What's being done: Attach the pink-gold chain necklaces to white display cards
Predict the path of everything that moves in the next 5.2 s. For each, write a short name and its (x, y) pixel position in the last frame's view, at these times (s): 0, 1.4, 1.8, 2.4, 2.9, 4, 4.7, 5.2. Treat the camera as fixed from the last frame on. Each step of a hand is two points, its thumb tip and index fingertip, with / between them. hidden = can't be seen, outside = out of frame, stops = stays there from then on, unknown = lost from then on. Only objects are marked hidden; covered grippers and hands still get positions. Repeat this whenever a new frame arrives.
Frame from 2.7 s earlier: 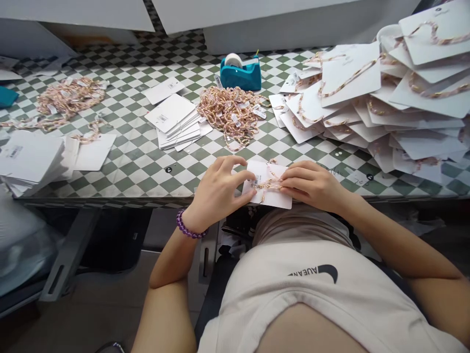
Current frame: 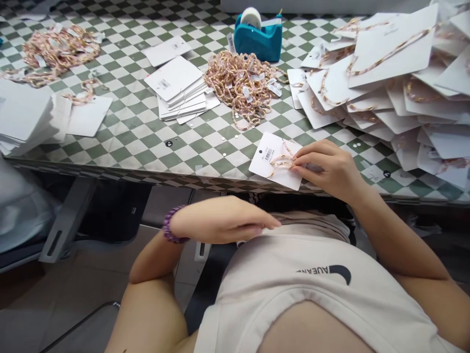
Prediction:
pink-gold chain necklace: (284, 161) (285, 160) (277, 167) (279, 160) (280, 155) stops
left hand: (268, 229)/(282, 225) (287, 162)/(282, 155) (276, 166)/(272, 166) (278, 157)/(273, 158) (273, 152)/(269, 156) stops
right hand: (294, 168)/(294, 169) (289, 165)/(290, 163) (288, 171)/(281, 167) (289, 166)/(282, 161) (258, 90)/(261, 97) (264, 2)/(269, 1) (262, 14)/(276, 15) (266, 5)/(276, 13)

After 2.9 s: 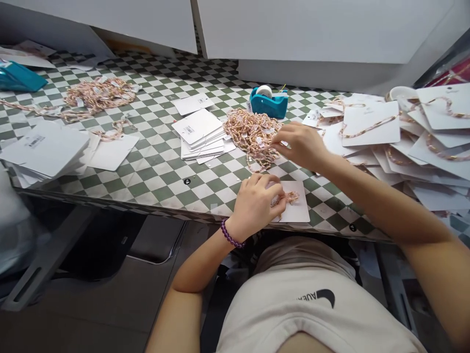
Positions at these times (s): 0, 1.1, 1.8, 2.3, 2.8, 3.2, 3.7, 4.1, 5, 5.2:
pink-gold chain necklace: (291, 198) (291, 198) (291, 198) (291, 198) (290, 198) (291, 198) (291, 197) (291, 198) (285, 206) (283, 207)
right hand: (272, 144)/(273, 147) (275, 82)/(278, 80) (273, 89)/(283, 89) (276, 83)/(282, 87) (274, 92)/(278, 92) (287, 85)/(286, 88) (290, 99)/(289, 97) (282, 103)/(283, 106) (296, 205)/(303, 206) (293, 206)/(297, 210)

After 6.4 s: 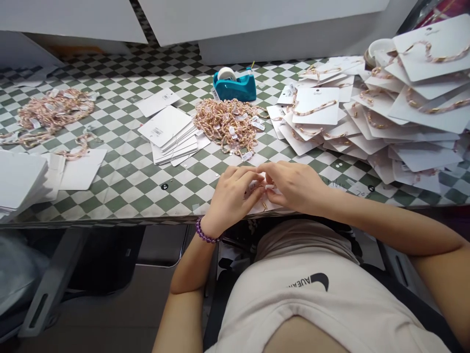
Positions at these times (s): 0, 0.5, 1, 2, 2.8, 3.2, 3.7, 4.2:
left hand: (262, 187)/(261, 182) (261, 189)/(261, 189) (262, 188)/(262, 186) (264, 188)/(263, 189) (256, 184)/(256, 166) (250, 180)/(250, 159) (245, 180)/(251, 161) (261, 190)/(265, 181)
right hand: (267, 187)/(261, 176) (268, 185)/(267, 186) (266, 180)/(271, 183) (266, 181)/(282, 176) (265, 188)/(272, 184) (267, 187)/(267, 182) (277, 216)/(271, 191) (275, 211)/(274, 192)

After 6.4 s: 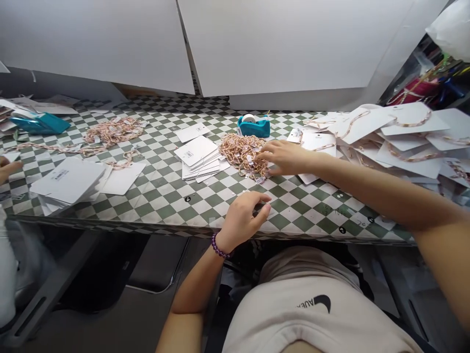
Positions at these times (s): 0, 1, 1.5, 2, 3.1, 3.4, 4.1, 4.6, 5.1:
white display card: (196, 150) (202, 149) (188, 140) (263, 217) (280, 164) (282, 167) (287, 174) (285, 180) (285, 184)
pink-gold chain necklace: hidden (327, 179) (328, 184) (275, 192) (313, 172) (282, 171) (290, 171) (286, 176) (280, 181)
left hand: (268, 205)/(270, 202) (217, 165)/(200, 147) (171, 138)/(181, 155) (279, 189)/(263, 191) (268, 171)/(268, 160) (278, 175)/(271, 161) (282, 180)/(280, 169) (284, 178)/(286, 166) (280, 174)/(283, 165)
right hand: (266, 172)/(255, 160) (327, 148)/(322, 150) (339, 163)/(335, 165) (291, 203)/(285, 188) (326, 116)/(310, 102) (288, 120)/(276, 114) (282, 115)/(288, 114) (274, 124)/(282, 119) (280, 134)/(282, 133)

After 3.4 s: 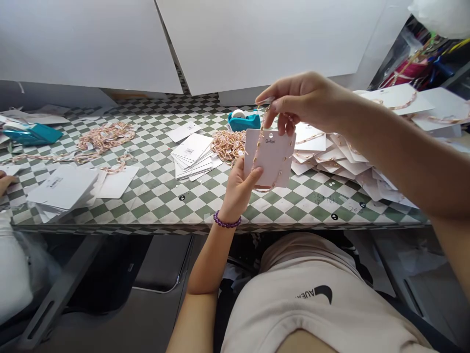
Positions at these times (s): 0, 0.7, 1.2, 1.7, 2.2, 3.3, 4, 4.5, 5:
white display card: (269, 158) (274, 165) (272, 171) (273, 175) (280, 181) (288, 193) (293, 191) (299, 186) (297, 187)
pink-gold chain necklace: (269, 162) (277, 161) (275, 167) (270, 173) (274, 183) (277, 192) (280, 193) (290, 191) (292, 190)
left hand: (263, 166)/(258, 153) (268, 170)/(268, 160) (269, 168)/(273, 157) (266, 165)/(270, 156) (267, 166)/(273, 160) (265, 165)/(267, 178) (273, 170)/(268, 182) (275, 175)/(279, 171) (290, 184)/(289, 177)
right hand: (270, 110)/(257, 105) (264, 106)/(270, 104) (257, 116)/(265, 110) (266, 126)/(268, 124) (283, 171)/(284, 162) (294, 188)/(297, 179) (294, 194)/(301, 184) (298, 185)/(305, 175) (295, 181)/(304, 172)

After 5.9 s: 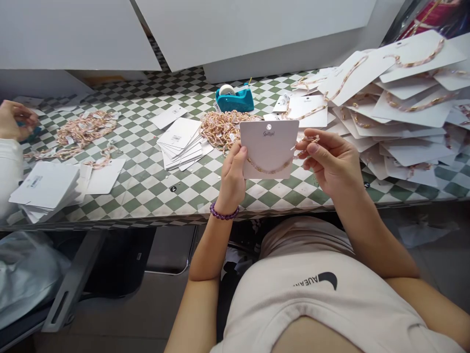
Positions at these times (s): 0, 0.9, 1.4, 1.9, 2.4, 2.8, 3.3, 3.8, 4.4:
white display card: (269, 149) (271, 152) (269, 151) (266, 150) (272, 153) (263, 166) (223, 165) (239, 166) (255, 168)
pink-gold chain necklace: (276, 164) (276, 167) (272, 169) (269, 168) (270, 171) (266, 172) (246, 178) (269, 170) (279, 162)
left hand: (244, 142)/(257, 144) (246, 146)/(256, 143) (244, 145)/(253, 139) (243, 146)/(253, 138) (251, 146)/(262, 139) (284, 195)/(261, 129) (207, 195)/(249, 148) unknown
right hand: (306, 145)/(303, 134) (299, 145)/(305, 131) (297, 140)/(299, 135) (293, 140)/(299, 133) (291, 149)/(289, 153) (276, 182)/(280, 179) (248, 217)/(243, 195) (305, 171)/(303, 170) (286, 141)/(288, 143)

